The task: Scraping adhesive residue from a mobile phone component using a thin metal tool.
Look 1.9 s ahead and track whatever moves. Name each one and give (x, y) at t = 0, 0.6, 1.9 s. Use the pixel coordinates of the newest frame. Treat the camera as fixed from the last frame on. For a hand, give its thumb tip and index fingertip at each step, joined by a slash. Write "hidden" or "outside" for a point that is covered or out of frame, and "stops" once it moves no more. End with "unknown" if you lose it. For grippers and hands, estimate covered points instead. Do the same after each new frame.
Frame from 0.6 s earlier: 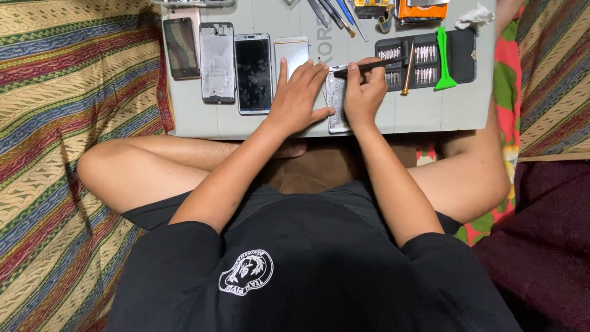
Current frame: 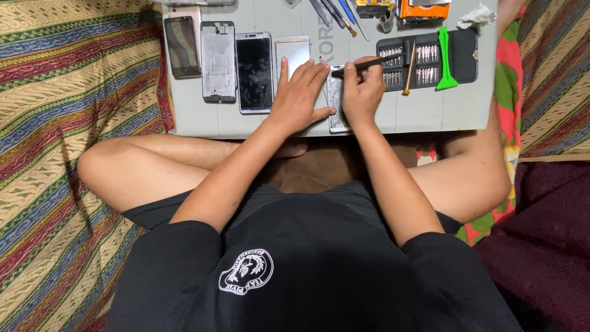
thin black scraping tool: (367, 65) (368, 63) (379, 70)
left hand: (332, 110)/(325, 66) (333, 110)/(325, 66) (329, 69)/(326, 69)
right hand: (351, 66)/(356, 65) (349, 65)/(355, 65) (362, 72)/(371, 67)

